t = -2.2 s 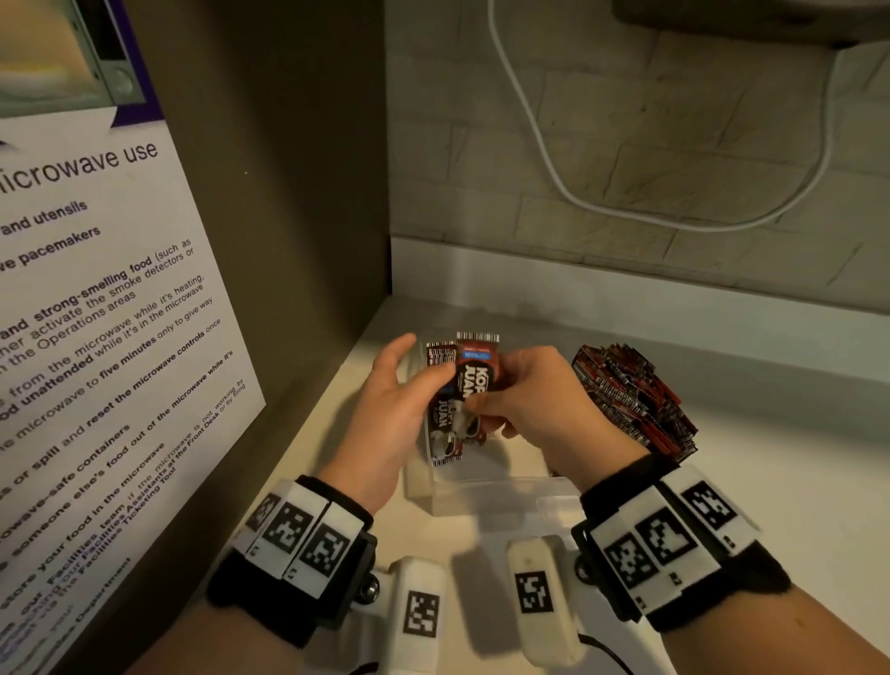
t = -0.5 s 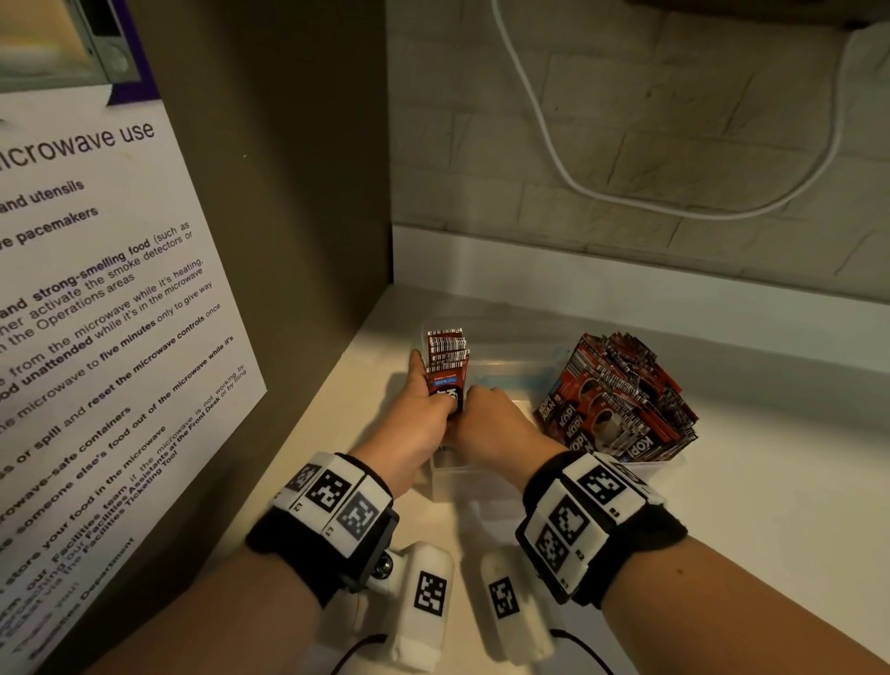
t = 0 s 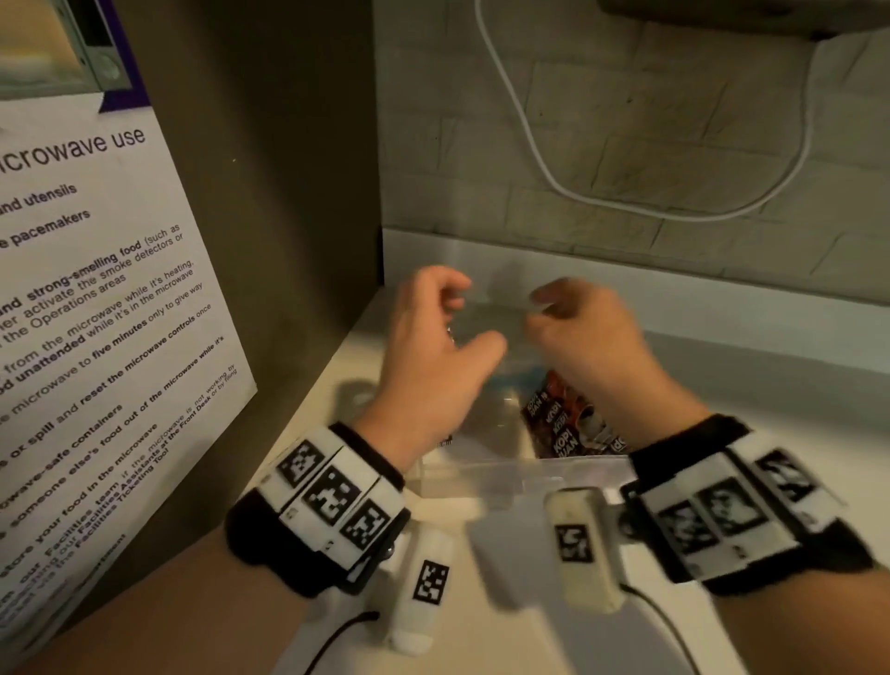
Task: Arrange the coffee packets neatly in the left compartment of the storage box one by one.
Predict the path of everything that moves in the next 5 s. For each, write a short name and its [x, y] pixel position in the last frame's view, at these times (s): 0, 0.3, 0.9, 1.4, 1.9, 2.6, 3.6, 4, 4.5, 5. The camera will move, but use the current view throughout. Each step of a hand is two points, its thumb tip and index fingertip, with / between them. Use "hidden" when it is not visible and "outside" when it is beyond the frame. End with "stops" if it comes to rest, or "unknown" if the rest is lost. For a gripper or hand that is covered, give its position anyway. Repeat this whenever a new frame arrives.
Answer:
bunch of red-black coffee packets: hidden hidden [582, 390] [576, 391] [572, 396] [565, 397] [545, 398] [544, 399] [536, 400] [532, 401]
left hand: [498, 338]/[473, 281] [603, 448]/[530, 350] [591, 440]/[545, 373] [574, 430]/[572, 397] [574, 425]/[571, 402] [580, 422]/[575, 398] [557, 398]/[548, 387] stops
right hand: [520, 315]/[522, 293] [610, 462]/[565, 317] [581, 462]/[558, 335] [576, 434]/[560, 346] [574, 423]/[562, 354] [577, 420]/[564, 361] [578, 408]/[560, 364] [567, 404]/[559, 363] [570, 398]/[553, 359] [580, 442]/[561, 352]

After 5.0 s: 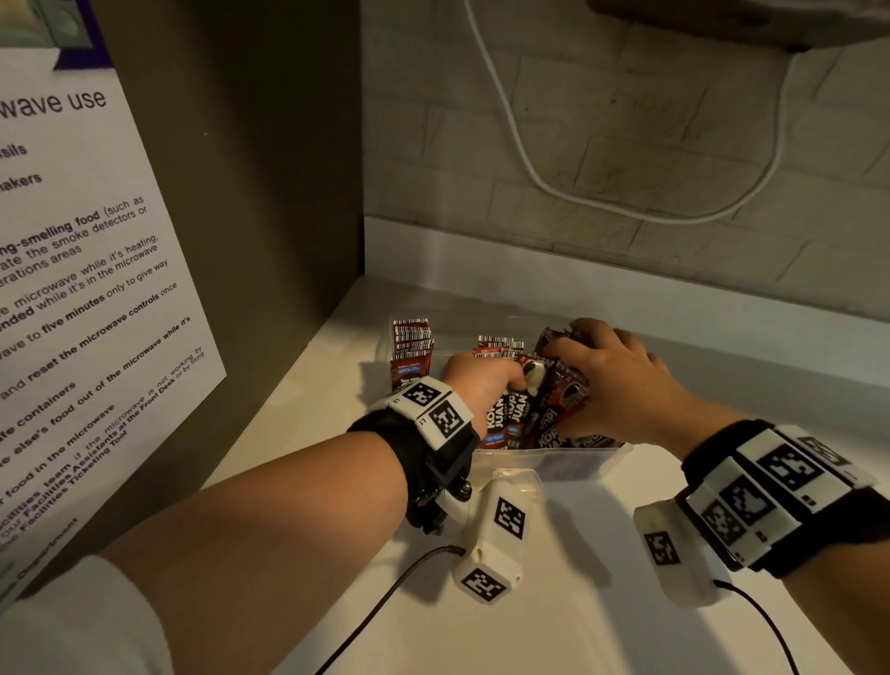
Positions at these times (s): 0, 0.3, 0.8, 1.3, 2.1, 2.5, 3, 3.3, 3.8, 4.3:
bunch of red-black coffee packets: [506, 394] [505, 394] [507, 394] [509, 395] [507, 363] [463, 321] [426, 345] [415, 352] [365, 323] [347, 326]
red-black Kopi Juan coffee packet: hidden hidden hidden hidden hidden hidden hidden [468, 348] [444, 353] [443, 304]
left hand: [534, 388]/[518, 380] [529, 384]/[505, 369] [531, 386]/[515, 376] [543, 387]/[527, 379] [529, 352]/[535, 341] [514, 285]/[494, 301] [451, 319]/[467, 304] [460, 350]/[468, 340] [432, 319]/[406, 299] [410, 320]/[386, 298]
right hand: [551, 434]/[537, 346] [549, 430]/[534, 352] [545, 431]/[535, 342] [538, 406]/[537, 326] [552, 352]/[569, 309] [489, 368]/[481, 300] [442, 369]/[430, 346] [455, 334]/[466, 317] [466, 377]/[441, 370] [491, 301]/[500, 295]

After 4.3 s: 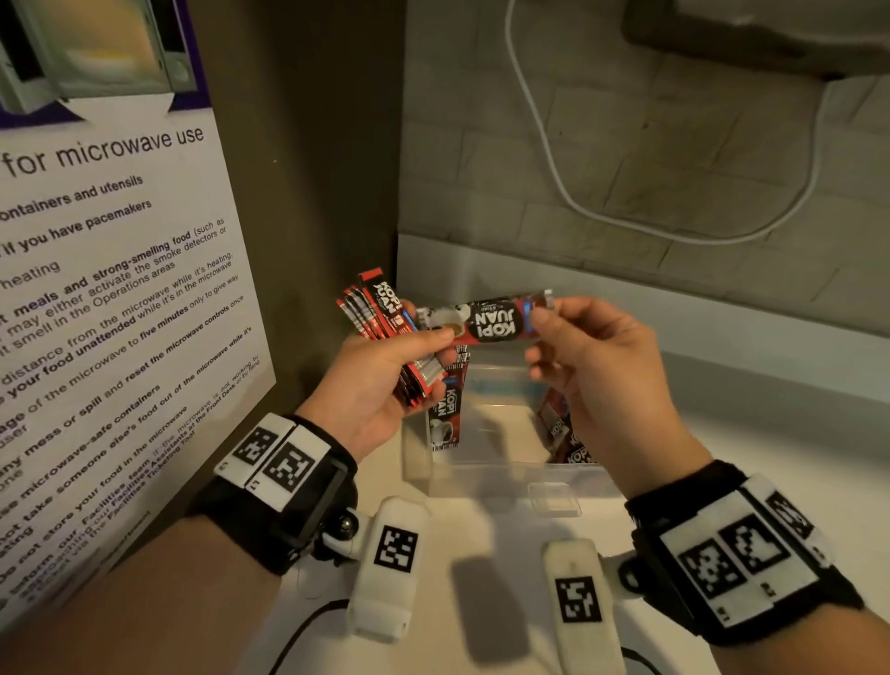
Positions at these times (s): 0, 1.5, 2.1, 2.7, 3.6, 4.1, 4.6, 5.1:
bunch of red-black coffee packets: [394, 338] [416, 381] [397, 385] [387, 377] [376, 391] [419, 403] [421, 403] [376, 392]
red-black Kopi Juan coffee packet: [485, 320] [447, 392] [444, 405] [448, 411] [448, 411] hidden hidden hidden
red-black Kopi Juan coffee packet: hidden hidden hidden [423, 374] [475, 417] [457, 395] [452, 399] [449, 412]
left hand: [453, 334]/[431, 313] [459, 395]/[461, 365] [441, 395]/[435, 372] [437, 370]/[428, 346] [416, 390]/[414, 376] [460, 404]/[461, 388] [460, 402]/[460, 387] [414, 371]/[406, 368]
right hand: [533, 317]/[543, 313] [418, 429]/[439, 402] [422, 426]/[442, 408] [442, 349]/[448, 355] [479, 427]/[487, 417] [438, 415]/[456, 390] [435, 423]/[442, 400] [431, 436]/[443, 404]

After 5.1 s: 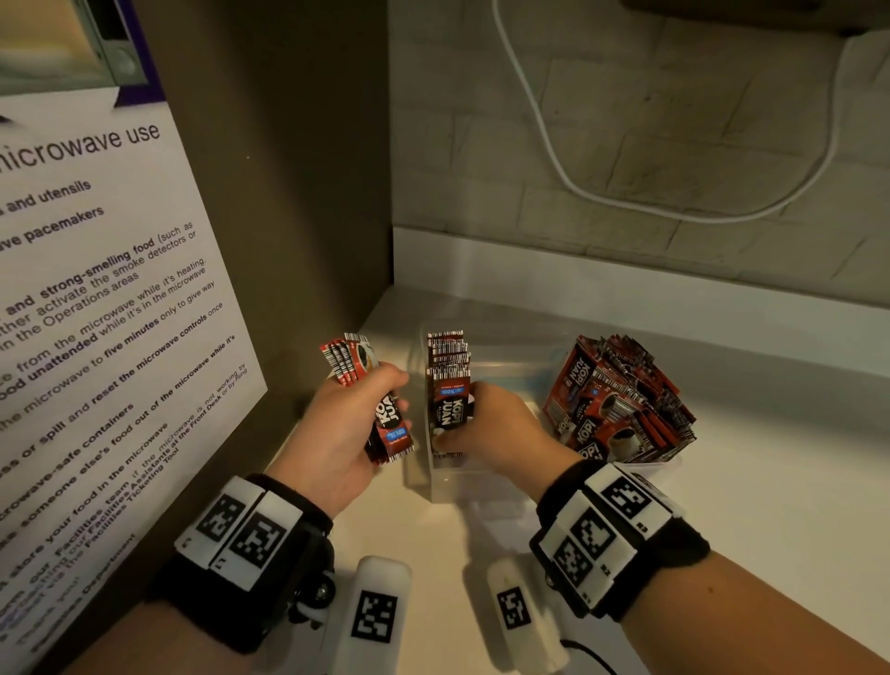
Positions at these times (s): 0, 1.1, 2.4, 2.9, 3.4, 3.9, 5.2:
bunch of red-black coffee packets: [371, 397] [371, 403] [418, 435] [374, 414] [386, 403] [382, 390] [412, 451]
red-black Kopi Juan coffee packet: hidden [506, 349] [449, 412] [458, 425] [459, 440] [459, 440] hidden
red-black Kopi Juan coffee packet: hidden hidden hidden hidden [432, 402] [469, 396] [450, 418]
left hand: [410, 372]/[401, 370] [418, 370]/[411, 369] [450, 401]/[464, 384] [407, 379]/[412, 366] [438, 359]/[438, 347] [441, 351]/[435, 341] [457, 459]/[466, 437]
right hand: [433, 438]/[445, 404] [516, 332]/[521, 321] [442, 427]/[439, 391] [442, 442]/[454, 401] [429, 389]/[435, 375] [456, 406]/[452, 395] [441, 439]/[440, 423]

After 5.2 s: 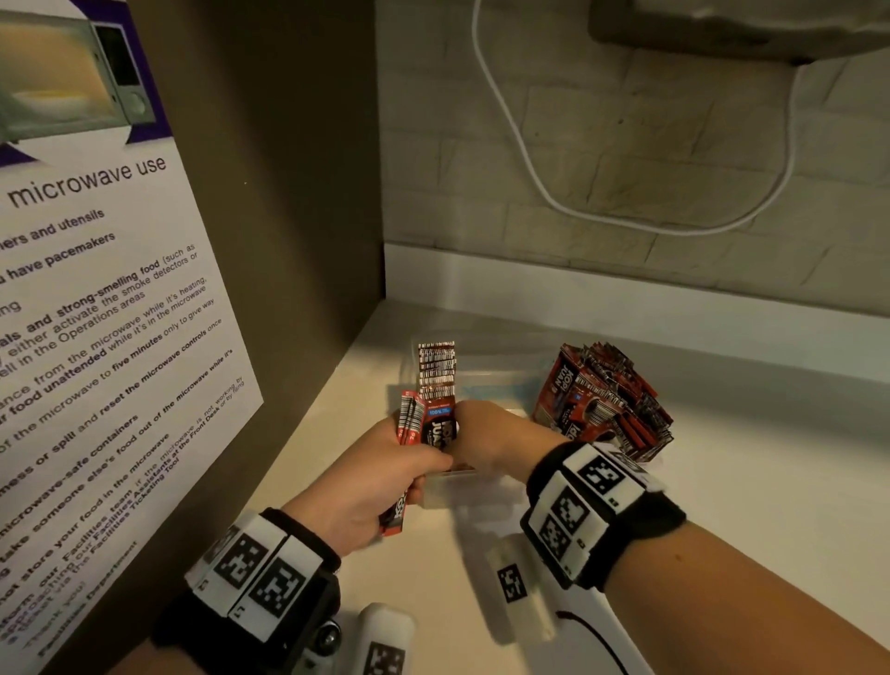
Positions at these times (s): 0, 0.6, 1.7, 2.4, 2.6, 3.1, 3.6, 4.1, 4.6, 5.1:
bunch of red-black coffee packets: [403, 457] [384, 451] [375, 410] [367, 410] [379, 436] [417, 453] [367, 417] [381, 414] hidden hidden
red-black Kopi Juan coffee packet: hidden hidden [447, 387] [471, 402] [456, 435] [444, 422] [439, 444] [439, 444] hidden hidden
red-black Kopi Juan coffee packet: hidden hidden hidden hidden hidden hidden hidden [432, 382] [445, 411] [445, 441]
red-black Kopi Juan coffee packet: hidden hidden hidden hidden hidden hidden hidden hidden [368, 398] [350, 415]
left hand: [447, 464]/[454, 442] [433, 443]/[435, 417] [393, 330]/[417, 361] [395, 355]/[397, 358] [407, 382]/[414, 382] [444, 401]/[459, 394] [380, 365]/[399, 386] [394, 335]/[429, 361] [426, 370]/[421, 356] [320, 346]/[369, 379]
right hand: [432, 445]/[431, 431] [423, 445]/[426, 435] [443, 392]/[440, 375] [471, 406]/[472, 393] [457, 447]/[463, 437] [431, 444]/[433, 414] [460, 389]/[478, 362] [428, 406]/[421, 393] [445, 398]/[448, 392] [454, 446]/[466, 439]

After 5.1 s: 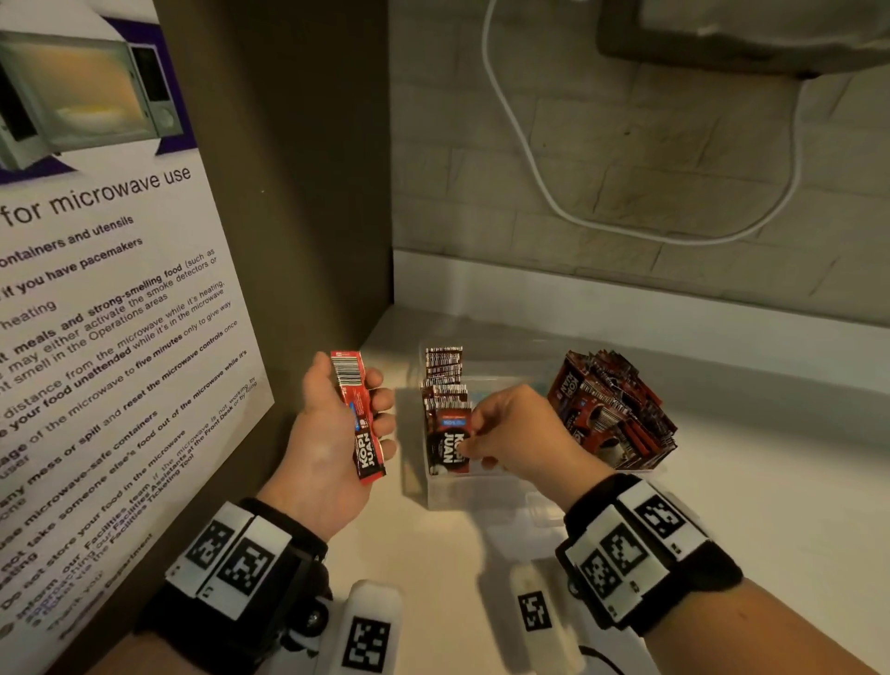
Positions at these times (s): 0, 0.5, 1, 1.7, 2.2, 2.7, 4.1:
red-black Kopi Juan coffee packet: [359, 416] [411, 410] [464, 378] [446, 436] [444, 428] stops
left hand: [331, 348]/[378, 381] [409, 377]/[404, 383] [461, 430]/[455, 424] [443, 438]/[454, 392] [435, 422]/[435, 362] [437, 430]/[449, 359] [436, 441]/[428, 370]
right hand: [459, 450]/[471, 443] [462, 373]/[470, 391] [484, 358]/[495, 345] [442, 449]/[470, 403] [419, 463]/[429, 408] [429, 469]/[425, 416] [426, 460]/[438, 403]

